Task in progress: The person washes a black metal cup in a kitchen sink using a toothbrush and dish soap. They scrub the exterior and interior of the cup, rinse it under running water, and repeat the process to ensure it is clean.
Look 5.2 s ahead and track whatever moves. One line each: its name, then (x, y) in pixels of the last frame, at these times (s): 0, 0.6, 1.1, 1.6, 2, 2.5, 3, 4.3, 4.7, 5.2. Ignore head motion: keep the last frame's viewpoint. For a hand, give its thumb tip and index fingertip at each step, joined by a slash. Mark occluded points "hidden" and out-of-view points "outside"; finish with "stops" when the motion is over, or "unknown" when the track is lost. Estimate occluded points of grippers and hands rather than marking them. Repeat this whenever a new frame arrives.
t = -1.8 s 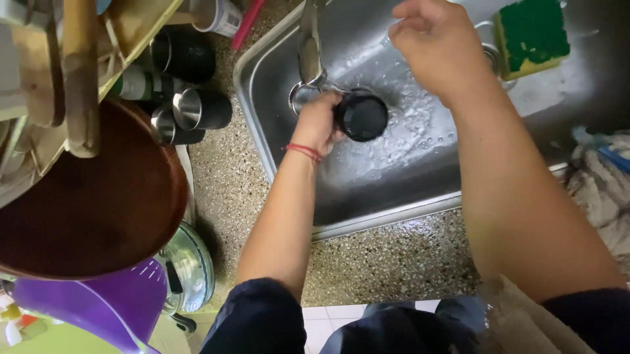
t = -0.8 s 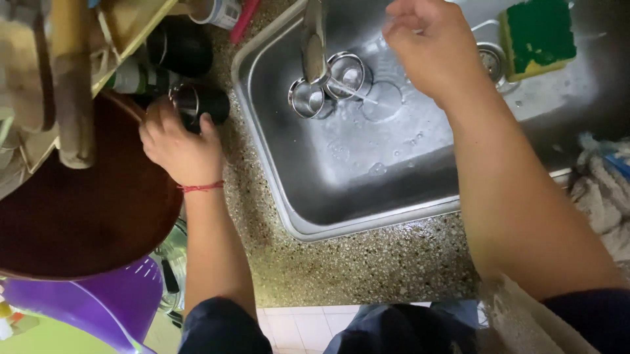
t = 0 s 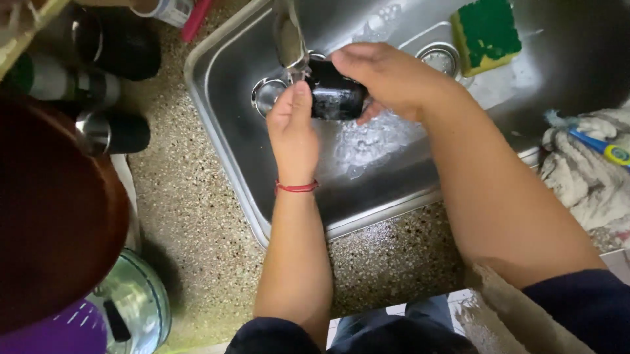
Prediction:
black metal cup with Casa Pueblo logo: (335, 91) (394, 100) (388, 83) (385, 82) (400, 87) (394, 85) (380, 72) (378, 68) (377, 68) (388, 68)
blue and yellow toothbrush: (600, 147) (600, 147) outside outside outside (428, 103) (432, 99) (432, 84) (424, 85) (423, 95)
left hand: (301, 84)/(319, 85) (356, 94)/(383, 90) (357, 111)/(374, 99) (355, 110)/(369, 91) (369, 106)/(371, 82) (356, 87)/(384, 82) (374, 104)/(392, 97) (372, 105)/(390, 90) (370, 101)/(388, 86) (376, 103)/(392, 89)
right hand: (331, 57)/(325, 75) (507, 98)/(503, 61) outside outside outside (453, 122)/(453, 92) (441, 114)/(449, 95) (444, 104)/(449, 86) (440, 102)/(438, 84) (437, 111)/(439, 94)

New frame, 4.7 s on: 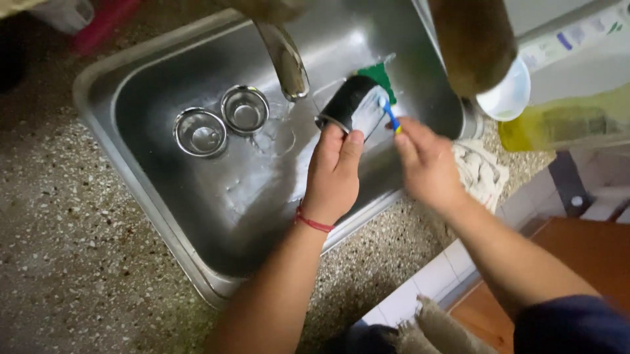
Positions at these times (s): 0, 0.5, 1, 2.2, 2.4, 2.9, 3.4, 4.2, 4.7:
blue and yellow toothbrush: (395, 123) (390, 130) (378, 145) (386, 134) (374, 142) (374, 122) (362, 127) (370, 121) (370, 117)
left hand: (353, 134)/(359, 123) (352, 136)/(358, 126) (354, 136)/(358, 122) (358, 135)/(362, 124) (357, 135)/(358, 129) (353, 144)/(352, 133) (352, 142)/(348, 123) (356, 139)/(351, 117) (354, 134)/(349, 115)
right hand: (397, 136)/(391, 123) (392, 143)/(389, 131) (379, 155)/(373, 141) (390, 148)/(387, 140) (375, 152)/(373, 144) (376, 119)/(372, 145) (368, 132)/(365, 151) (374, 129)/(369, 141) (377, 122)/(375, 137)

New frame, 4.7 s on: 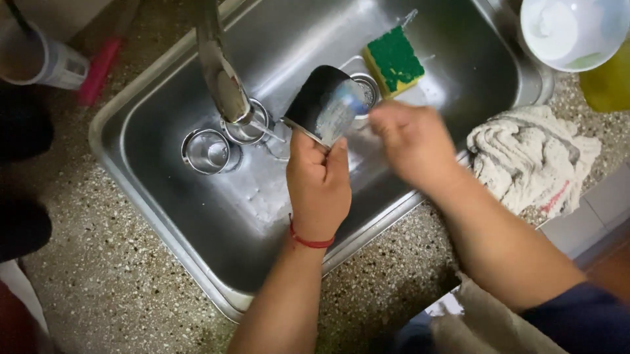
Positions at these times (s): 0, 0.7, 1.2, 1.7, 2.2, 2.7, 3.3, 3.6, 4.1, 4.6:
blue and yellow toothbrush: (364, 110) (365, 109) (352, 128) (337, 135) (345, 129) (344, 127) (348, 127) stops
left hand: (335, 139)/(329, 116) (341, 143)/(336, 130) (336, 146)/(332, 140) (329, 148)/(325, 142) (334, 143)/(328, 134) (332, 136)/(331, 114) (340, 147)/(336, 117) (337, 146)/(335, 121) (332, 140)/(328, 132) (338, 142)/(332, 133)
right hand: (372, 115)/(374, 132) (375, 114)/(374, 134) (356, 131)/(357, 152) (347, 136)/(347, 157) (352, 131)/(350, 143) (351, 124)/(355, 144) (353, 131)/(355, 147) (362, 130)/(355, 136) (355, 128)/(355, 147) (362, 131)/(362, 147)

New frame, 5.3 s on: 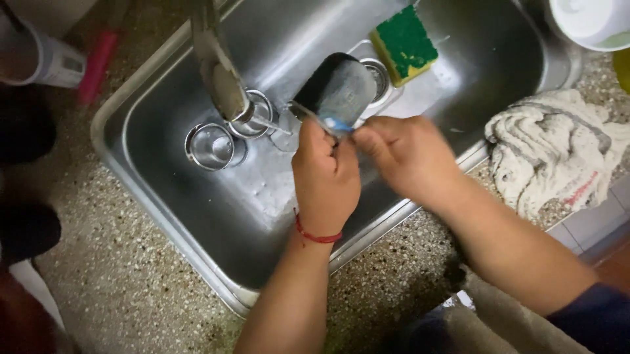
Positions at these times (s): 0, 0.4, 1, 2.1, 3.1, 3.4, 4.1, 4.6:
blue and yellow toothbrush: (348, 129) (374, 98) (354, 118) (367, 93) (364, 104) (354, 119) (351, 123) (356, 113)
left hand: (337, 139)/(333, 134) (344, 132)/(340, 122) (334, 132)/(332, 112) (343, 135)/(338, 113) (335, 137)/(331, 135) (342, 133)/(334, 131) (337, 130)/(332, 134) (332, 120)/(325, 109)
right hand: (356, 132)/(364, 152) (379, 102)/(382, 122) (358, 123)/(356, 133) (376, 97)/(373, 117) (367, 111)/(367, 130) (358, 123)/(366, 153) (361, 128)/(365, 152) (368, 114)/(374, 138)

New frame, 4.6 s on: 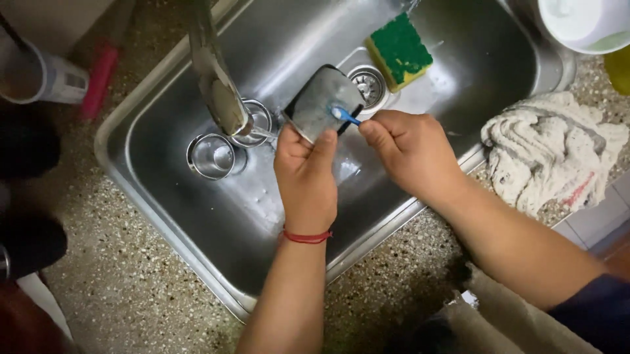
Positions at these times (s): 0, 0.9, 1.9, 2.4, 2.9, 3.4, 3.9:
black metal cup with Casa Pueblo logo: (324, 104) (307, 104) (263, 128) (338, 143) (330, 130) (334, 136) (336, 140)
blue and yellow toothbrush: (353, 120) (352, 120) (381, 80) (381, 110) (382, 108) (382, 123) (383, 130)
left hand: (329, 129)/(322, 118) (318, 128)/(317, 128) (263, 157)/(264, 158) (301, 156)/(292, 114) (365, 167)/(284, 97) (361, 163)/(287, 99) (367, 163)/(290, 98)
right hand: (365, 121)/(372, 144) (366, 118)/(371, 149) (388, 87)/(382, 126) (368, 131)/(350, 111) (371, 129)/(346, 96) (369, 141)/(342, 107) (366, 140)/(335, 119)

